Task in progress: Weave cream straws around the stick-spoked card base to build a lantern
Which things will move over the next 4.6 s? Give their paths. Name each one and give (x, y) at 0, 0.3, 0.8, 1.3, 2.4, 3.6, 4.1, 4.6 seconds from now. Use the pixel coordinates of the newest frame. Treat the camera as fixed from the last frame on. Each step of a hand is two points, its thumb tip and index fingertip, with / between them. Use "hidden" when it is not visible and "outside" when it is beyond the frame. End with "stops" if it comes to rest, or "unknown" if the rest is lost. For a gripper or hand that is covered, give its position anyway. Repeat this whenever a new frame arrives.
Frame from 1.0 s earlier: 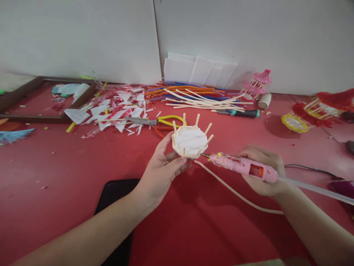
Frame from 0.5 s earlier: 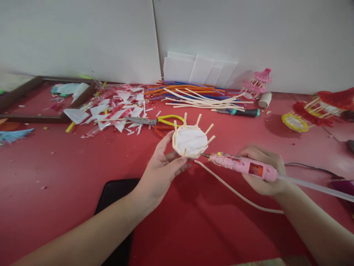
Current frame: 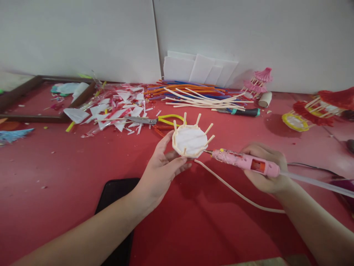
white card lantern base with stick spokes: (190, 140) (190, 140) (190, 140) (190, 139) (193, 141) (197, 149) (198, 150) (196, 146)
pink hot glue gun: (246, 162) (246, 160) (247, 146) (247, 125) (245, 133) stops
long cream straw: (237, 193) (237, 193) (237, 193) (237, 193) (237, 193) (212, 172) (209, 170) (209, 166)
left hand: (188, 155)/(173, 131) (187, 155)/(173, 132) (189, 155)/(172, 131) (188, 155)/(171, 130) (190, 155)/(175, 132) (198, 168)/(182, 142) (202, 170)/(184, 141) (196, 161)/(180, 139)
right hand: (244, 163)/(245, 164) (245, 162)/(245, 164) (249, 154)/(248, 153) (249, 142)/(250, 145) (217, 170)/(218, 162) (217, 176)/(206, 171) (216, 174)/(202, 171) (218, 171)/(212, 169)

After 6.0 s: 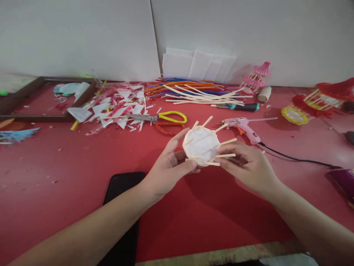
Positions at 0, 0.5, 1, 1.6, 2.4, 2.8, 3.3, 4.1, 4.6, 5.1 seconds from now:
long cream straw: (216, 159) (197, 169) (191, 163) (205, 158) (202, 159) (201, 160) (193, 157) (205, 157) (203, 159) (187, 156)
left hand: (201, 160)/(189, 131) (210, 175)/(189, 126) (206, 165)/(203, 148) (203, 160)/(200, 155) (203, 159)/(202, 159) (204, 161)/(201, 159) (204, 160)/(202, 157) (200, 155)/(199, 157) (203, 159)/(200, 157) (206, 160)/(205, 163)
right hand: (218, 158)/(216, 154) (217, 159)/(215, 159) (216, 161)/(215, 161) (215, 160)/(210, 158) (217, 163)/(205, 162) (217, 165)/(205, 163) (214, 166)/(204, 163) (217, 161)/(212, 161) (214, 161)/(210, 160) (213, 160)/(209, 160)

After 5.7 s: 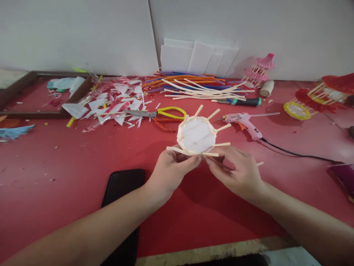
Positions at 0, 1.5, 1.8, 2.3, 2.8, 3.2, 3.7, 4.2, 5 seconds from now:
long cream straw: (192, 154) (200, 159) (199, 158) (240, 189) (242, 192) (234, 189) (235, 190) (233, 193) (240, 193)
left hand: (206, 157)/(206, 157) (201, 156)/(201, 156) (198, 152)/(195, 155) (198, 157)/(198, 153) (203, 160)/(201, 156) (199, 163)/(199, 156) (201, 160)/(202, 154) (202, 162)/(203, 155) (201, 163)/(203, 158)
right hand: (212, 160)/(209, 161) (208, 172)/(200, 171) (207, 171)/(202, 172) (208, 162)/(202, 168) (204, 168)/(214, 166) (205, 170)/(213, 167) (205, 161)/(210, 167) (210, 159)/(212, 174) (206, 159)/(213, 169)

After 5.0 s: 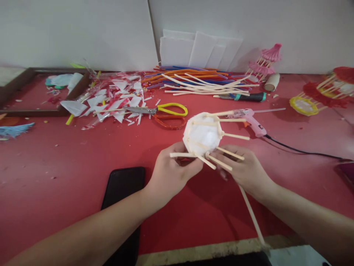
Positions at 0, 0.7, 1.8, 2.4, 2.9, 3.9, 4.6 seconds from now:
long cream straw: (243, 192) (229, 196) (229, 192) (229, 193) (230, 194) (227, 190) (239, 179)
left hand: (203, 161)/(204, 156) (204, 154)/(203, 157) (206, 155)/(203, 150) (205, 153)/(200, 147) (203, 155)/(195, 149) (208, 155)/(203, 155) (204, 152)/(198, 152)
right hand: (207, 157)/(214, 166) (217, 161)/(204, 159) (228, 160)/(207, 161) (221, 162)/(206, 160) (220, 162)/(205, 157) (218, 161)/(206, 163) (216, 153)/(217, 155)

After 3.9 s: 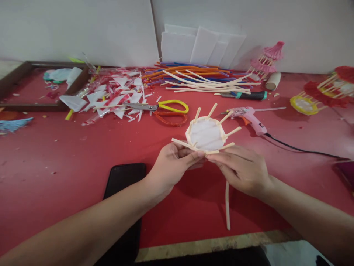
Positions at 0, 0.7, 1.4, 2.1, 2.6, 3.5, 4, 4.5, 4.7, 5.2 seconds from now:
white card lantern base with stick spokes: (206, 134) (202, 131) (206, 131) (207, 129) (216, 135) (212, 142) (211, 138) (213, 131) stops
long cream straw: (227, 186) (239, 175) (242, 173) (244, 182) (185, 147) (182, 154) (180, 152) (188, 144) (204, 148) (202, 150)
left hand: (210, 151)/(204, 152) (206, 148)/(199, 148) (206, 147)/(197, 147) (206, 152)/(200, 147) (211, 160)/(203, 152) (212, 166)/(196, 129) (210, 163)/(192, 125) (208, 152)/(202, 152) (203, 146)/(202, 149) (200, 145)/(197, 149)
right hand: (219, 158)/(207, 160) (217, 150)/(218, 152) (218, 150)/(217, 147) (218, 152)/(215, 148) (236, 152)/(225, 154) (240, 154)/(224, 161) (235, 153)/(222, 159) (229, 150)/(227, 151) (229, 149)/(226, 148) (227, 151)/(224, 149)

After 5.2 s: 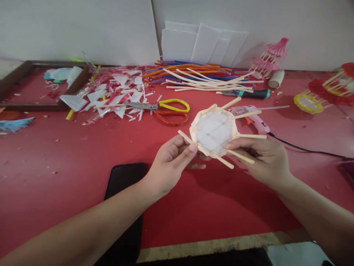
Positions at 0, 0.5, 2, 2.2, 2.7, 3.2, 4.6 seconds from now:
white card lantern base with stick spokes: (213, 132) (211, 129) (196, 126) (192, 124) (188, 123) (184, 121) (187, 123)
pink hot glue gun: (253, 116) (253, 116) (253, 116) (253, 116) (256, 133) (259, 150) (240, 146)
long cream straw: (204, 150) (210, 150) (202, 161) (211, 165) (208, 163) (206, 159) (209, 164)
left hand: (202, 145)/(199, 149) (208, 153)/(207, 135) (201, 142)/(201, 143) (197, 139)/(197, 140) (194, 137)/(193, 139) (191, 135)/(190, 139) (193, 137)/(193, 137)
right hand: (229, 151)/(226, 149) (224, 149)/(221, 148) (210, 187)/(200, 181) (261, 124)/(250, 124) unknown

